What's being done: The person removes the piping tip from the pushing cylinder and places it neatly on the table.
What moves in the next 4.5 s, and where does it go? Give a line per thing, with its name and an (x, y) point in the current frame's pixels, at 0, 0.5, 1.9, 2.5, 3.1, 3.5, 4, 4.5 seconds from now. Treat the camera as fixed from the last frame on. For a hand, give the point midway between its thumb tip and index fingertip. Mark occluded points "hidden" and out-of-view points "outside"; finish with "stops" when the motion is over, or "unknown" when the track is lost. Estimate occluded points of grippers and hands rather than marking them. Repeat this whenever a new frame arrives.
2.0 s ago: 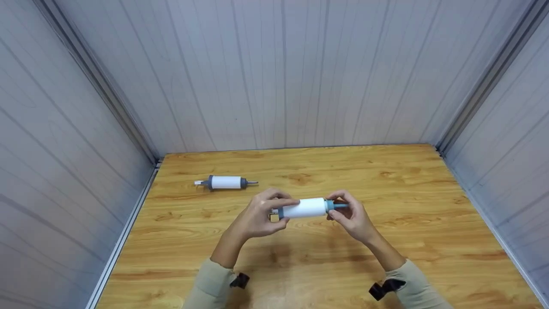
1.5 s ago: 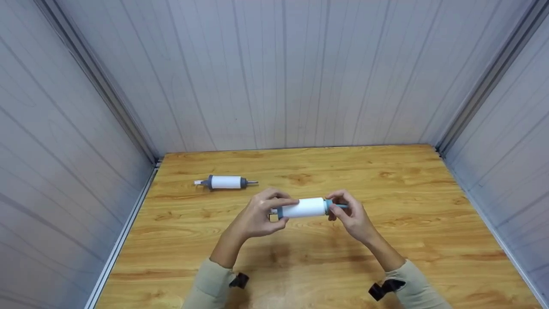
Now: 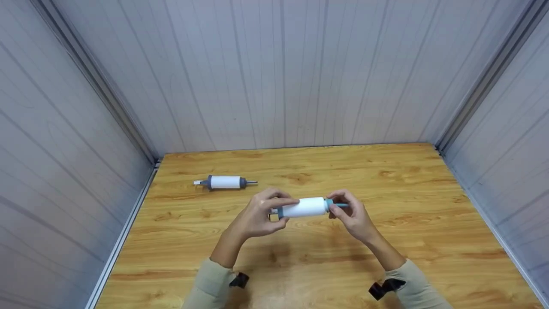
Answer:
white piping cylinder with teal plunger end: (300, 207) (298, 207) (278, 203) (274, 206) (271, 211) stops
left hand: (290, 208) (289, 208) (269, 204) (265, 207) (264, 212) stops

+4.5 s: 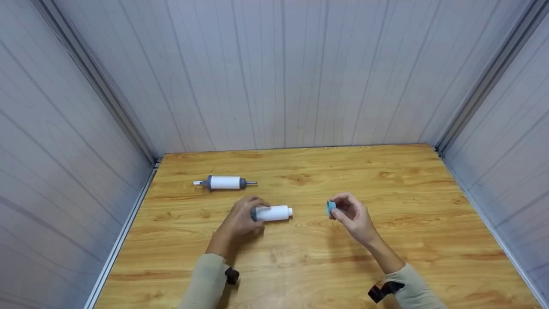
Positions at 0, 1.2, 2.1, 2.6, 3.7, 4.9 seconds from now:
teal cap with metal piping tip: (332, 207) (333, 204) (326, 200) (318, 199) (314, 201) (309, 200)
left hand: (265, 213) (276, 201) (296, 196) (305, 195) (307, 197) (301, 199)
right hand: (329, 205) (327, 203) (320, 198) (311, 198) (308, 199) (316, 203)

